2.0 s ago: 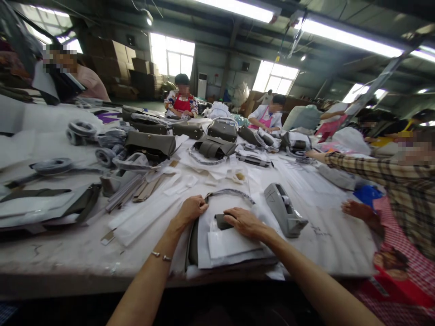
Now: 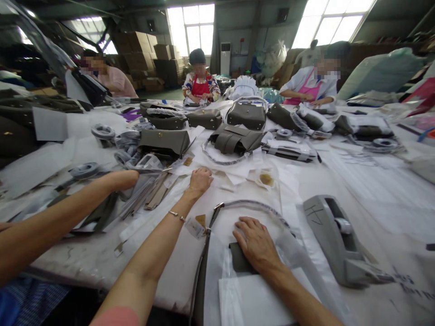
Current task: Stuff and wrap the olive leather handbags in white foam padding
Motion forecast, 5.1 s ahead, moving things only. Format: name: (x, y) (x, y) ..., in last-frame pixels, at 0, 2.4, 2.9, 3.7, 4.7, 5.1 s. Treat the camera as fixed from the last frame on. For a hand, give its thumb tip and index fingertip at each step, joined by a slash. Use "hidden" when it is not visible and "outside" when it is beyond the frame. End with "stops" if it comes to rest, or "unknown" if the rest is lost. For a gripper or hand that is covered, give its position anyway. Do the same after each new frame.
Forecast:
coiled plastic-wrapped strap: hidden (109, 143) (234, 211) (231, 221) (227, 214) (229, 217)
left hand: (211, 178)/(210, 175) (134, 138)/(130, 135) (219, 218)/(220, 230) (227, 211)/(225, 208) (225, 205)/(227, 203) (225, 204)/(223, 200)
right hand: (236, 232)/(234, 225) (238, 236)/(235, 227) (237, 231)/(235, 226) (237, 221)/(241, 214) (229, 206)/(230, 202) (231, 205)/(229, 205)

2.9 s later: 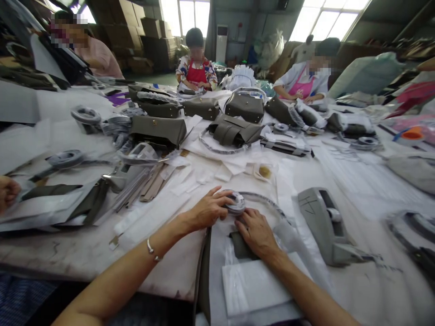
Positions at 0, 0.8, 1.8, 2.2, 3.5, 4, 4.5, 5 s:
coiled plastic-wrapped strap: (235, 203) (232, 212) (228, 206) (229, 209) (229, 208) (228, 216) hidden hidden
white paper strip: hidden hidden hidden hidden hidden (172, 204) (221, 198) (224, 211)
left hand: (221, 210)/(222, 221) (228, 203)/(225, 200) (225, 197)/(226, 195) (225, 196)/(223, 193) unknown
right hand: (238, 222)/(235, 217) (238, 212)/(240, 206) (229, 198)/(229, 194) (231, 197)/(228, 197) (231, 199)/(228, 197) (212, 203)/(212, 191) (215, 220)/(214, 217) (219, 225)/(218, 224)

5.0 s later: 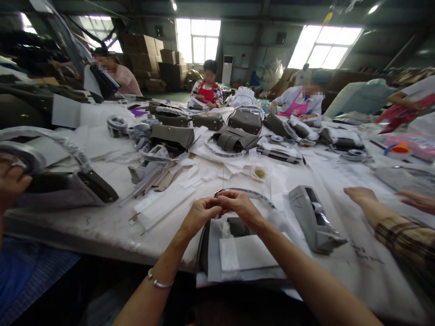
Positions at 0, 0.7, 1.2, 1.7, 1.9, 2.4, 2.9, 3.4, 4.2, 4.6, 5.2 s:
coiled plastic-wrapped strap: hidden hidden hidden (227, 200) (227, 201) (228, 201) (227, 199) (234, 193) (231, 197) (232, 198) (235, 205)
white paper strip: (222, 192) (188, 184) (242, 198) (235, 198) (235, 200) (237, 206) (235, 209) (235, 197) (236, 195) (232, 185) (236, 193)
left hand: (223, 208)/(224, 206) (184, 200)/(185, 200) (226, 201)/(226, 203) (226, 194)/(226, 189) (226, 194)/(226, 190) (224, 198)/(227, 191) (224, 193)/(226, 190) (230, 192)/(232, 190) unknown
right hand: (217, 198)/(217, 202) (193, 202)/(194, 195) (234, 200)/(233, 204) (235, 204)/(235, 205) (235, 203)/(232, 206) (234, 203)/(232, 206) (233, 202)/(231, 205) (235, 192)/(230, 192) (235, 191)/(228, 190) (236, 197)/(233, 200) (236, 202)/(237, 199)

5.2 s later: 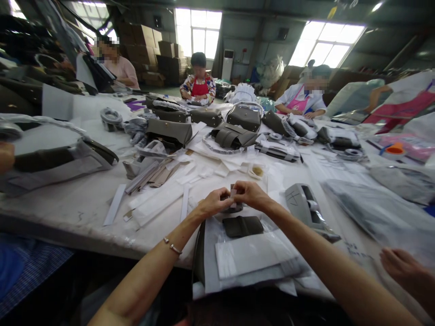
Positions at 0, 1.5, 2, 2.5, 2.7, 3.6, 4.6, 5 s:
coiled plastic-wrapped strap: (232, 202) (222, 205) (228, 198) (229, 195) (227, 194) (229, 195) (225, 202) (229, 198)
white paper strip: (233, 190) (226, 194) (228, 190) (227, 187) (225, 186) (230, 190) hidden hidden
left hand: (234, 201)/(232, 201) (229, 200)/(230, 197) (227, 194)/(228, 190) (226, 190)/(225, 188) (224, 189)/(224, 186) (230, 193)/(229, 188) (222, 191)/(223, 193) (220, 188)/(218, 184)
right hand: (233, 199)/(234, 196) (230, 212)/(226, 194) (277, 206)/(274, 193) (334, 225)/(326, 229) (334, 224)/(330, 228) (278, 217)/(278, 223) (225, 194)/(220, 187) (228, 189)/(224, 180)

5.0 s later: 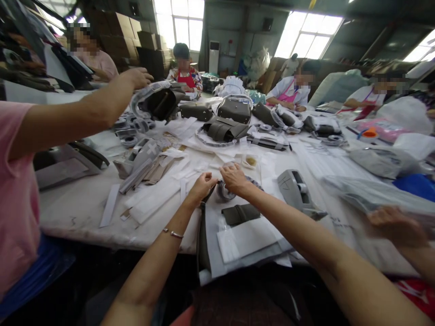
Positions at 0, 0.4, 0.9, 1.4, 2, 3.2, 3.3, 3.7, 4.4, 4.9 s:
olive handbag wrapped in white foam: (245, 232) (245, 232) (249, 231) (248, 230) (257, 208) (269, 129) (269, 126) (269, 126) (269, 126) hidden
coiled plastic-wrapped strap: (226, 189) (222, 189) (223, 190) (226, 193) (224, 162) hidden hidden hidden hidden hidden
olive handbag with wrapped handle: (226, 129) (226, 129) (226, 129) (226, 129) (226, 129) (226, 129) (226, 129) (225, 130) (223, 112) (223, 147)
left hand: (217, 180)/(215, 177) (196, 195)/(196, 191) (212, 190)/(213, 183) (220, 186)/(223, 183) (218, 155)/(220, 144) (234, 191)/(238, 183) (234, 188)/(238, 182) (235, 191)/(239, 186) (233, 184)/(236, 178) (198, 161)/(198, 150)
right hand: (224, 181)/(220, 173) (262, 204)/(260, 203) (273, 259)/(255, 262) (380, 217)/(378, 206) (373, 212)/(374, 192) unknown

